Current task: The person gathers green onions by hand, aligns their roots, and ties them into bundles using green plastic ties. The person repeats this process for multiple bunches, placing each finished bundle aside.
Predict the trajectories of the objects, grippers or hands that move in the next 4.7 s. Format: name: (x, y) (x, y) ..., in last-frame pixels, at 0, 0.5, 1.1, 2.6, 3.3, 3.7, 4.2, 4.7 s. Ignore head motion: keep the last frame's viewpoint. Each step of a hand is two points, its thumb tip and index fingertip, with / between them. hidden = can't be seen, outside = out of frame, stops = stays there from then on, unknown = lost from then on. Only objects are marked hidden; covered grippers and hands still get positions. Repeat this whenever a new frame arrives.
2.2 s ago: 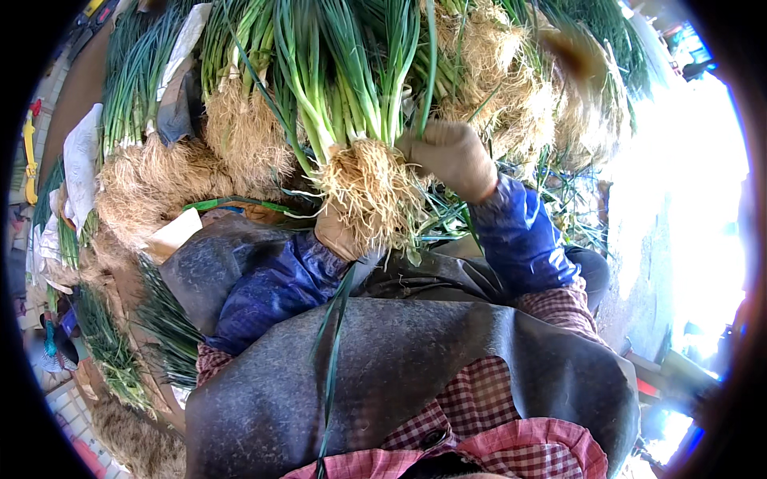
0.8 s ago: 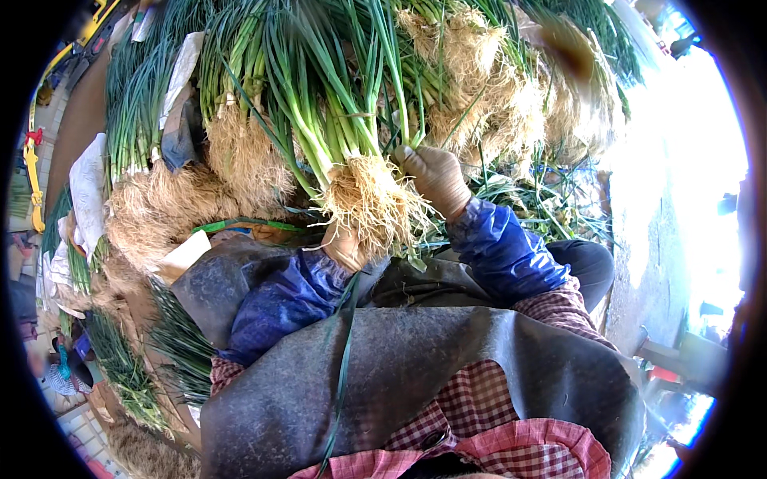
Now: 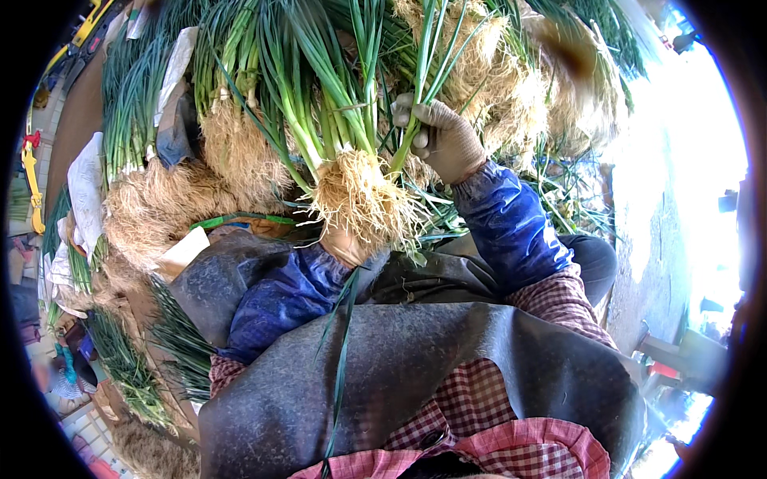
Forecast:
large bunch of green onions: (336, 122) (337, 125) (303, 99) (333, 104) (328, 106) (334, 100) (336, 104) (355, 120)
left hand: (346, 180)/(373, 176) (338, 186)/(364, 174) (298, 170)/(338, 150) (346, 162)/(381, 153) (357, 154)/(391, 150) (350, 155)/(392, 149) (350, 163)/(385, 155) (367, 183)/(400, 183)
right hand: (422, 106)/(403, 100) (406, 218)/(406, 213) (393, 79)/(388, 49) (393, 129)/(391, 129) (426, 146)/(413, 152) (448, 164)/(432, 193) (432, 164)/(414, 173) (412, 157)/(412, 157)

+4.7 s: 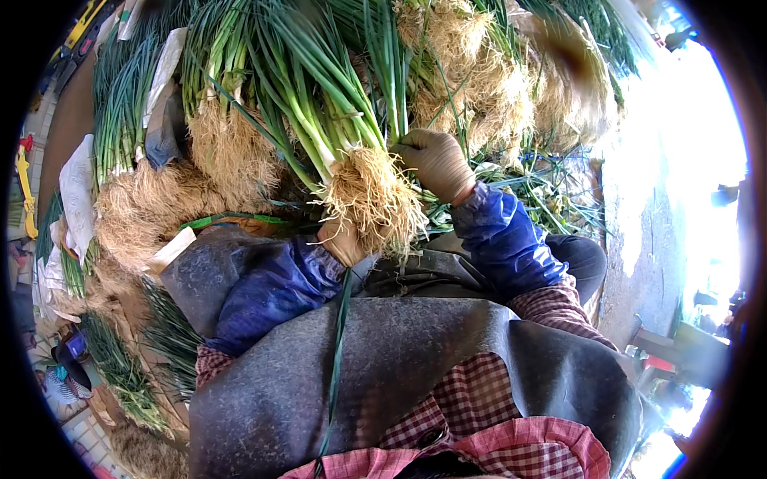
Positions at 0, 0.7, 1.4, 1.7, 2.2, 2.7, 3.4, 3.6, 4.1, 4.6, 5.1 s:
large bunch of green onions: (339, 117) (324, 114) (326, 99) (296, 102) (304, 106) (329, 101) (335, 104) stops
left hand: (351, 180)/(385, 179) (340, 173)/(368, 171) (328, 166)/(368, 158) (314, 156)/(352, 149) (317, 164)/(352, 152) (337, 164)/(371, 160) (352, 171)/(378, 168) (355, 173)/(376, 171) (345, 168)/(376, 165) stops
right hand: (396, 154)/(396, 153) (398, 156)/(387, 164) (406, 191)/(410, 189) (417, 49)/(429, 27) (431, 80)/(435, 80) (402, 95)/(407, 110) (415, 100)/(413, 101) (397, 97)/(395, 96) (518, 82)/(505, 71) (416, 138)/(408, 147) (408, 184)/(410, 177)

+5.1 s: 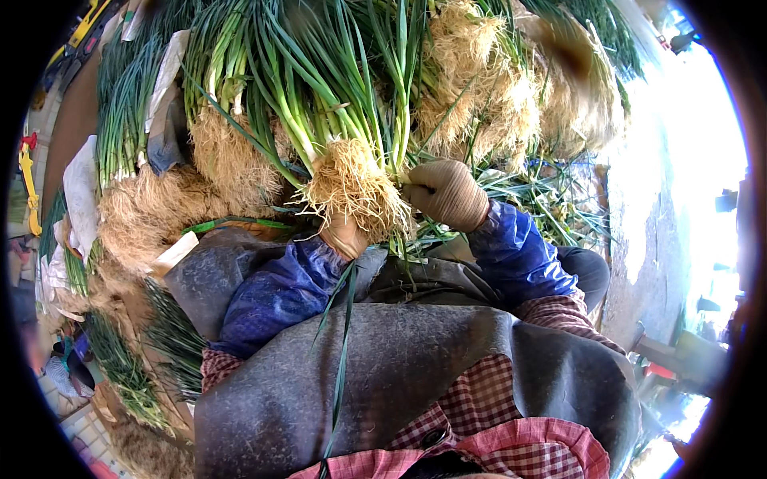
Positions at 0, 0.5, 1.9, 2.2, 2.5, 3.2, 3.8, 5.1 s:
large bunch of green onions: (338, 113) (338, 116) (328, 117) (326, 114) (331, 113) (341, 113) (334, 115) (383, 114)
left hand: (344, 174)/(377, 174) (348, 179)/(375, 175) (338, 177)/(370, 176) (337, 181)/(366, 174) (343, 180)/(372, 177) (358, 180)/(382, 176) (353, 180)/(376, 178) (458, 236)/(450, 192)
right hand: (410, 194)/(412, 187) (403, 158)/(403, 144) (390, 192)/(400, 191) (423, 153)/(419, 153) (388, 167)/(376, 160) (407, 178)/(409, 177) (403, 235)/(415, 232) (428, 206)/(432, 166)

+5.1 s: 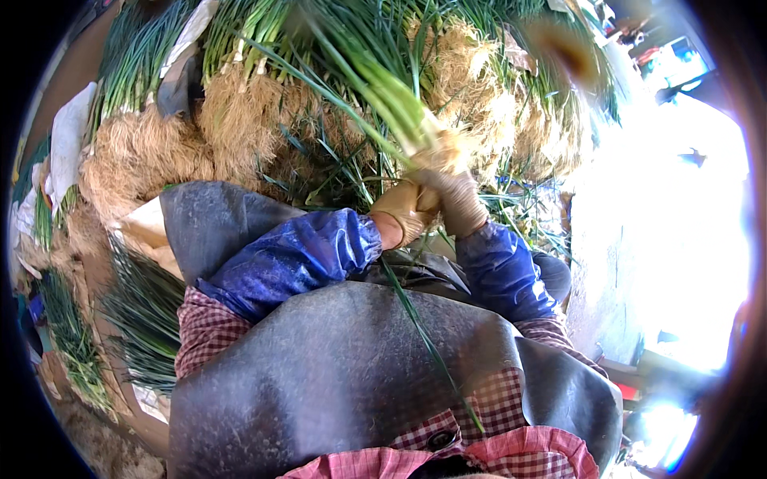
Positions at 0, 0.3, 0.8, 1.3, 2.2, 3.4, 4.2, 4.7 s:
large bunch of green onions: (389, 98) (434, 97) (407, 108) (400, 65) (382, 66) (194, 216) (127, 400) (193, 349)
left hand: (438, 212)/(434, 175) (383, 147)/(383, 126) (401, 111)/(412, 102) (415, 57)/(434, 59) (388, 63)/(416, 63) (251, 204)/(275, 177) (150, 414)/(141, 394) (218, 352)/(224, 348)
right hand: (418, 177)/(422, 150) (490, 147)/(466, 136) (458, 180)/(452, 148) (453, 160)/(498, 83) (637, 234)/(633, 200) (345, 173)/(343, 123) (413, 213)/(408, 205) (424, 211)/(418, 199)

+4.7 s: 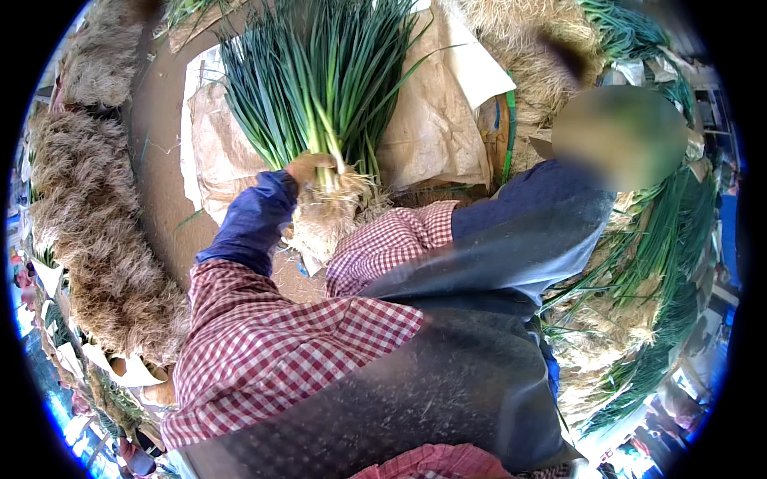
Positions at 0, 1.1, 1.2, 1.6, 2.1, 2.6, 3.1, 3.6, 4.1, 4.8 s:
large bunch of green onions: (324, 129) (564, 149) stops
small bunch of green onions: hidden (654, 259) (654, 259) (654, 259) (659, 264) (637, 286) (634, 289) (626, 283) (623, 277) (622, 292)
left hand: (332, 163)/(335, 167) (488, 44)/(489, 14) (609, 123)/(615, 94) (578, 328)/(590, 317) (587, 293)/(588, 289) (607, 278)/(605, 283) (598, 297)/(604, 292) (588, 289)/(595, 277) (591, 279)/(592, 279) (591, 305)/(596, 302)
right hand: (521, 322)/(526, 312) (513, 364)/(514, 363) (550, 341)/(555, 334) (647, 280)/(661, 282) (649, 298)/(652, 289) (620, 307)/(628, 302) (621, 300)/(621, 291) (626, 301)/(614, 298) (638, 348)/(638, 337) (616, 308)/(615, 297)

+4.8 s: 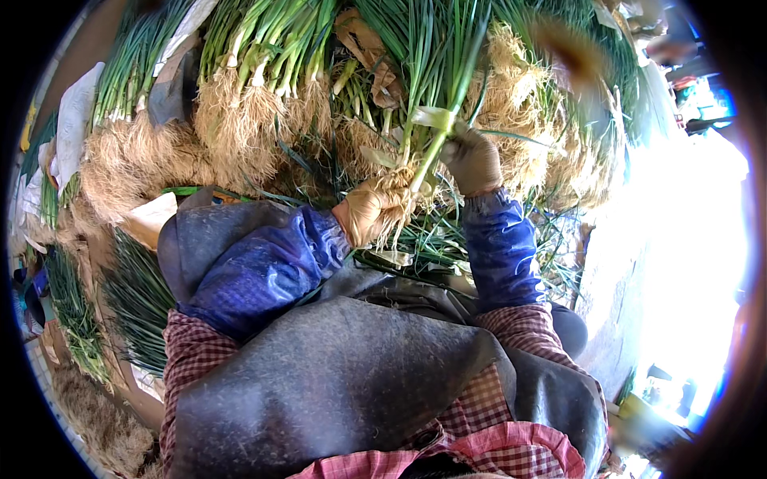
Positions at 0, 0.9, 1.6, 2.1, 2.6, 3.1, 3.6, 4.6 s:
small bunch of green onions: (431, 114) (428, 119) (419, 118) (415, 119) (416, 119) (418, 132) (402, 129) (406, 128)
left hand: (405, 191)/(419, 169) (397, 198)/(420, 188) (410, 197)/(413, 194) (405, 193)/(404, 177) (404, 189)/(417, 183) (412, 235)/(440, 213) (397, 192)/(410, 187) (403, 207)/(406, 195)
right hand: (457, 125)/(440, 123) (436, 179)/(442, 170) (417, 182)/(402, 142) (448, 158)/(439, 160) (533, 155)/(522, 140) (420, 140)/(404, 141) (421, 177)/(388, 163) (444, 163)/(432, 167)

